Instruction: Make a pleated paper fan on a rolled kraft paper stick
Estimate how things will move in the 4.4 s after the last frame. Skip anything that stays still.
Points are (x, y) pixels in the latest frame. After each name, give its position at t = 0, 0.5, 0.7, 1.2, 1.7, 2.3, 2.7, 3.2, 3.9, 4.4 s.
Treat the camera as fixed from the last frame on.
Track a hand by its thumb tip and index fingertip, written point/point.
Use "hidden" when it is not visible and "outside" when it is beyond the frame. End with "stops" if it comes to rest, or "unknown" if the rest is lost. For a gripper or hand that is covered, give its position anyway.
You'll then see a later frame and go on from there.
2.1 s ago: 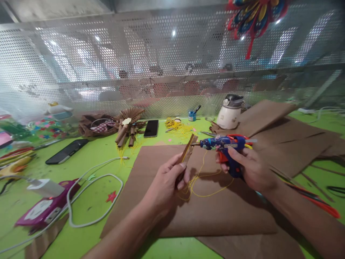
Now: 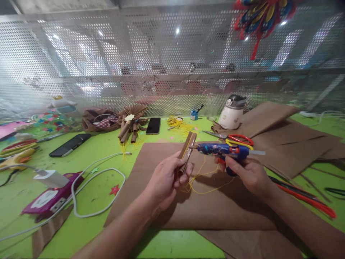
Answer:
blue hot glue gun: (226, 151) (234, 139) (229, 141) (213, 147) (220, 146) stops
pleated kraft paper with yellow string: (185, 153) (187, 154) (186, 152) (183, 155) (192, 160) (203, 169) (204, 172) (207, 175) (198, 196) (202, 185)
left hand: (186, 161)/(191, 162) (187, 162)/(194, 160) (186, 163)/(191, 163) (184, 164)/(185, 166) (191, 171)/(196, 172) (195, 179)/(210, 172) (195, 182)/(213, 172) (197, 185)/(218, 175) (211, 180)/(221, 194) (211, 181)/(217, 191)
right hand: (225, 160)/(223, 170) (231, 147)/(226, 152) (227, 145)/(226, 140) (220, 151)/(212, 143) (212, 155)/(200, 134) (222, 168)/(212, 162) (226, 165)/(218, 164) (231, 166)/(225, 166) (221, 184)/(213, 185) (222, 179)/(217, 179)

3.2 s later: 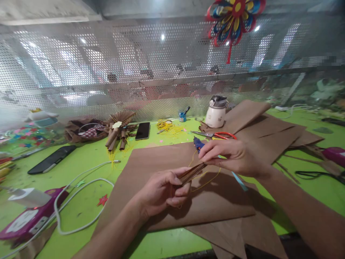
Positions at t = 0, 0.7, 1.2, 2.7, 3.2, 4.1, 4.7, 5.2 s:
pleated kraft paper with yellow string: (190, 174) (182, 195) (186, 184) (190, 177) (188, 178) (187, 177) (189, 176) (190, 175)
left hand: (181, 185)/(200, 173) (193, 179)/(203, 190) (194, 179)/(200, 187) (196, 177)/(197, 183) (195, 173)/(198, 178) (193, 170)/(194, 177) (196, 173)/(197, 178) (194, 175)/(197, 177)
right hand: (209, 163)/(204, 164) (201, 181)/(194, 182) (203, 176)/(199, 176) (190, 176)/(184, 162) (191, 169)/(189, 167) (191, 163)/(188, 164) (191, 163)/(191, 166) (193, 161)/(190, 159)

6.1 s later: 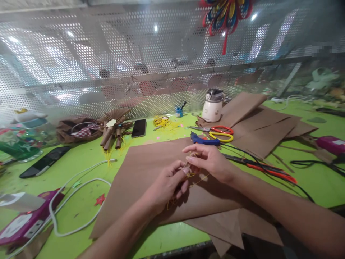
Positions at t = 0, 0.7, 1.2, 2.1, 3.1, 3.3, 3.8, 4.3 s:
pleated kraft paper with yellow string: (187, 169) (187, 169) (186, 168) (188, 164) (190, 171) (190, 173) (177, 165) (172, 159)
left hand: (190, 166)/(191, 175) (189, 167)/(191, 173) (189, 167)/(188, 176) (193, 170)/(193, 174) (188, 166)/(190, 163) (192, 171)/(191, 163) (177, 157)/(177, 157) (170, 154)/(170, 155)
right hand: (187, 160)/(182, 153) (188, 161)/(184, 152) (190, 153)/(187, 148) (187, 163)/(185, 141) (190, 171)/(186, 136) (190, 172)/(185, 138) (203, 155)/(193, 144) (199, 151)/(195, 152)

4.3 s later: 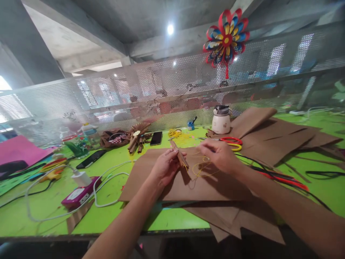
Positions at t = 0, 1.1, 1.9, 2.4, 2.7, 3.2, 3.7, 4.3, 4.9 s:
blue hot glue gun: (209, 148) (209, 148) (209, 148) (209, 148) (209, 148) (209, 148) (206, 150) (187, 159) (183, 162)
pleated kraft paper with yellow string: (180, 155) (176, 151) (177, 151) (179, 153) (178, 152) (169, 151) (176, 153) stops
left hand: (178, 151)/(178, 152) (176, 150)/(179, 149) (177, 149)/(181, 150) (179, 151)/(181, 152) (179, 151)/(181, 152) (169, 148)/(171, 149) (175, 152)/(177, 154) (177, 154)/(178, 152) (179, 154)/(181, 153)
right hand: (199, 147)/(197, 150) (190, 172)/(190, 173) (188, 183)/(194, 186) (199, 156)/(201, 163) (220, 128)/(221, 134) (210, 140)/(211, 139) (218, 150)/(214, 149) (211, 158)/(206, 158) (206, 160)/(207, 163)

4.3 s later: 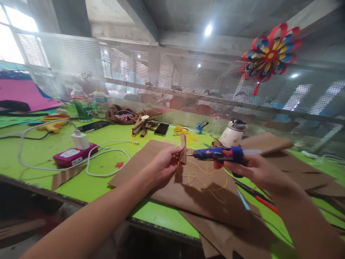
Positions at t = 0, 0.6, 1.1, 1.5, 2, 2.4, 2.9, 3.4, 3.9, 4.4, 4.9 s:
blue hot glue gun: (221, 155) (218, 157) (215, 156) (217, 157) (218, 154) (217, 158) (218, 156) (217, 159) (223, 157) (225, 148) (223, 161)
pleated kraft paper with yellow string: (183, 150) (185, 150) (187, 151) (187, 152) (188, 153) (189, 154) (189, 154) (189, 154) (189, 153) (188, 152) (188, 150)
left hand: (184, 150)/(185, 148) (186, 151)/(189, 150) (188, 152)/(190, 151) (188, 154)/(191, 152) (189, 156)/(190, 154) (188, 156)/(190, 157) (189, 157)/(189, 156) (190, 156)/(191, 155) (189, 156)/(188, 155) (191, 154)/(188, 155) (192, 152)/(191, 154)
right hand: (225, 165)/(217, 165) (220, 166)/(215, 169) (218, 165)/(216, 169) (221, 165)/(221, 171) (221, 162)/(223, 170) (221, 166)/(223, 175) (220, 162)/(222, 171) (220, 167)/(222, 177) (228, 165)/(224, 174) (222, 152)/(222, 147) (208, 154)/(205, 150)

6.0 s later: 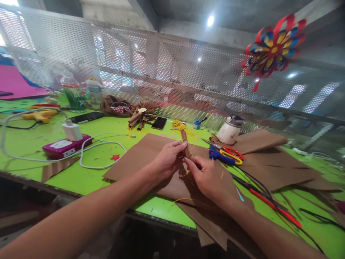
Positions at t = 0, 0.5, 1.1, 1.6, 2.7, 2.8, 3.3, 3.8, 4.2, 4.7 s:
pleated kraft paper with yellow string: (186, 147) (188, 146) (186, 147) (186, 146) (189, 145) (189, 145) (188, 146) (195, 161) (197, 155) (197, 155)
left hand: (190, 144)/(187, 148) (191, 144)/(189, 144) (192, 145)/(189, 149) (189, 143)/(188, 146) (191, 145)/(195, 144) (192, 145)/(196, 144) (191, 146)/(189, 147) (203, 158)/(202, 164) (208, 160)/(201, 166) (204, 159)/(203, 165)
right hand: (187, 159)/(190, 172) (189, 159)/(190, 170) (190, 161)/(190, 171) (188, 162)/(191, 172) (187, 165)/(188, 171) (186, 165)/(187, 170) (187, 163)/(190, 170) (204, 145)/(203, 154) (205, 145)/(208, 155) (205, 145)/(207, 155)

